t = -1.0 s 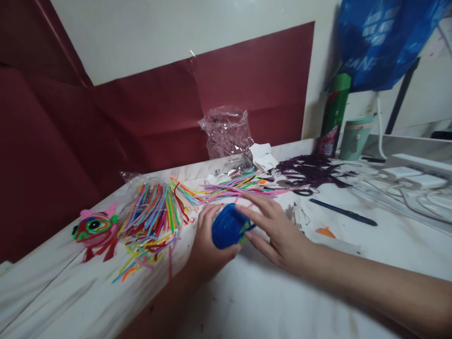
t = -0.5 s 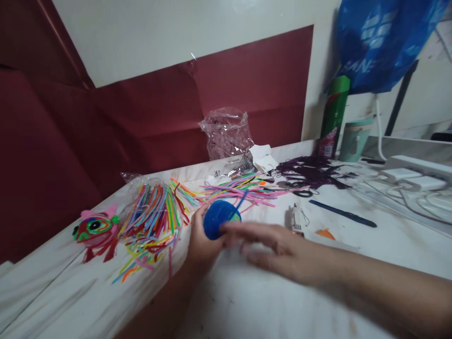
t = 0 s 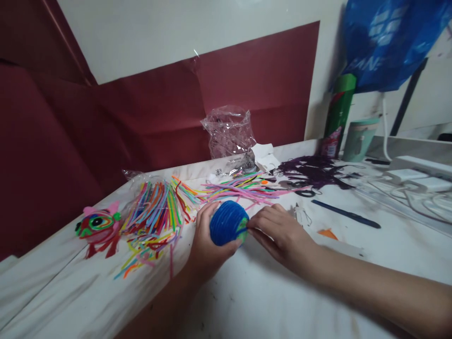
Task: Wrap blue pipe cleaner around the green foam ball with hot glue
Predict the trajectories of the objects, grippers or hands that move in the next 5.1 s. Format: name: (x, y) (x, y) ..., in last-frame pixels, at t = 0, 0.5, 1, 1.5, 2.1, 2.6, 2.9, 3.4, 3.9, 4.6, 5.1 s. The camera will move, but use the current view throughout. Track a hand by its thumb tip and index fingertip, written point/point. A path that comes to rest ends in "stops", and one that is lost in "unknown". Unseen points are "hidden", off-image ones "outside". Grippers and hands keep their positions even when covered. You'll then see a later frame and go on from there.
green foam ball wrapped in blue pipe cleaner: (230, 224) (232, 228) (234, 232) (233, 231) (235, 234) (235, 239) (235, 238) (236, 237) (235, 237) (236, 236) (233, 233)
left hand: (239, 238)/(219, 205) (243, 245)/(224, 209) (244, 244)/(225, 210) (241, 242)/(223, 210) (237, 235)/(224, 213) (240, 239)/(226, 217) (240, 236)/(224, 217) (241, 242)/(226, 214) (240, 237)/(226, 214) (242, 242)/(225, 215) (232, 231)/(220, 215)
right hand: (249, 228)/(246, 233) (249, 231)/(250, 235) (250, 233)/(250, 236) (250, 230)/(250, 234) (251, 232)/(251, 236) (251, 237)/(252, 241) (250, 232)/(251, 236) (252, 228)/(253, 234) (251, 230)/(252, 236) (252, 227)/(254, 234) (252, 219)/(252, 223)

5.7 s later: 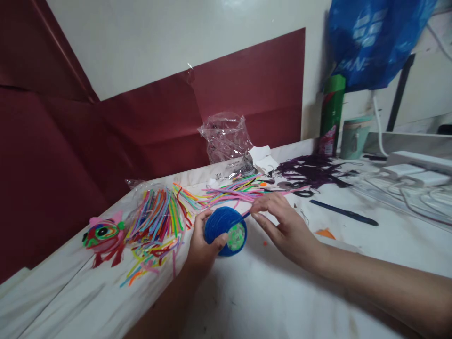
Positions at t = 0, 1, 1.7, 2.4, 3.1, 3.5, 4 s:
green foam ball wrapped in blue pipe cleaner: (226, 232) (233, 240) (233, 237) (225, 233) (234, 240) (236, 237) (236, 244)
left hand: (225, 233)/(212, 215) (234, 239)/(219, 220) (225, 226)/(219, 217) (220, 224)/(214, 216) (241, 246)/(222, 220) (227, 230)/(222, 218) (239, 246)/(225, 224)
right hand: (253, 213)/(250, 217) (247, 232)/(244, 231) (239, 255)/(234, 214) (242, 227)/(252, 234) (240, 239)/(242, 223) (241, 223)/(242, 221) (239, 236)/(243, 225)

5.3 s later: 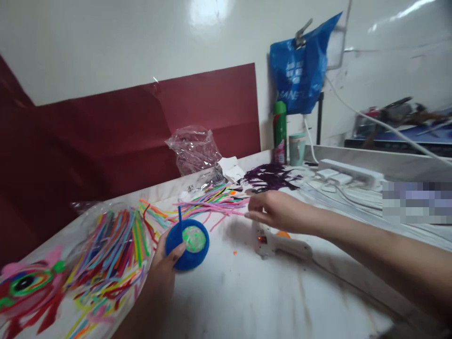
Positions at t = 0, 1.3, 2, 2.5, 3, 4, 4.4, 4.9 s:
green foam ball wrapped in blue pipe cleaner: (188, 245) (204, 251) stops
white hot glue gun: (274, 242) (250, 265) (249, 265) (249, 263) (248, 260) (249, 259) (249, 259) (248, 266)
left hand: (185, 240)/(178, 227) (205, 258)/(191, 234) (208, 260)/(192, 233) stops
right hand: (249, 218)/(257, 222) (259, 290)/(245, 264) (248, 288)/(244, 282) (251, 282)/(252, 288) (255, 275)/(259, 287) (257, 275)/(261, 289) (255, 273)/(255, 286) (258, 282)/(265, 296)

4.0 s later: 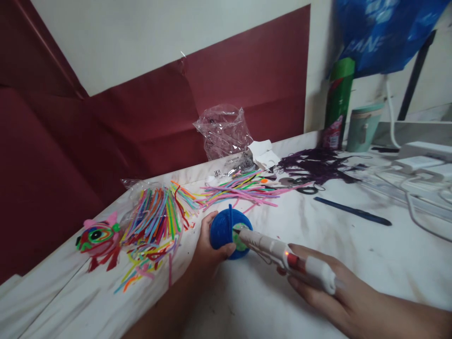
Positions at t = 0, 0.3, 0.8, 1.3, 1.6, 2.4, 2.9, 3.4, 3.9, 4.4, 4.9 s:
white hot glue gun: (285, 256) (286, 256) (285, 263) (286, 257) (287, 252) (287, 246) (287, 246) (288, 245) (288, 243) stops
right hand: (296, 276)/(301, 293) (293, 272)/(292, 286) (298, 284)/(307, 302) (296, 277)/(299, 293) (295, 273)/(298, 288) (292, 263)/(291, 278) (291, 262)/(290, 277) (289, 260)/(286, 273) (290, 259)/(283, 270) (291, 262)/(290, 274) (290, 262)/(292, 274)

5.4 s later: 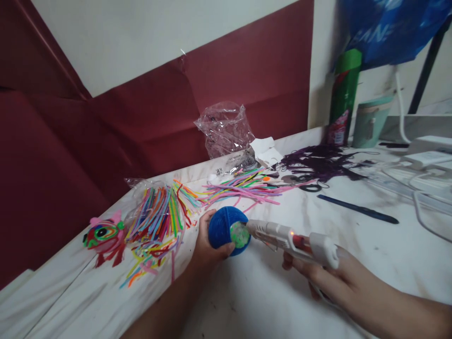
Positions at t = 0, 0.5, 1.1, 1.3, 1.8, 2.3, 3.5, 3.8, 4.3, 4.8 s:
white hot glue gun: (290, 239) (291, 238) (290, 250) (290, 254) (290, 255) (290, 254) (291, 255) (291, 245) (290, 241) (291, 240)
right hand: (289, 263)/(295, 276) (288, 262)/(293, 272) (289, 268)/(277, 272) (294, 272)/(287, 285) (300, 276)/(289, 286) (302, 273)/(291, 284) (292, 271)/(282, 278) (293, 266)/(289, 276) (292, 261)/(289, 272) (293, 262)/(293, 277)

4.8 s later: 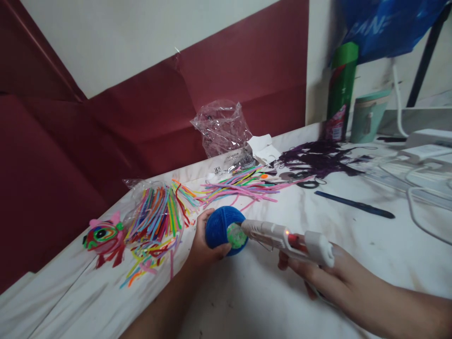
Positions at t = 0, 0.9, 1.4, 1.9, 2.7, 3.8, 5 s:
white hot glue gun: (285, 238) (285, 247) (286, 247) (287, 244) (285, 250) stops
right hand: (287, 260)/(287, 274) (287, 266)/(278, 274) (287, 266)/(276, 276) (290, 264)/(281, 275) (286, 269)/(270, 272) (285, 273)/(269, 277) (288, 270)/(269, 275)

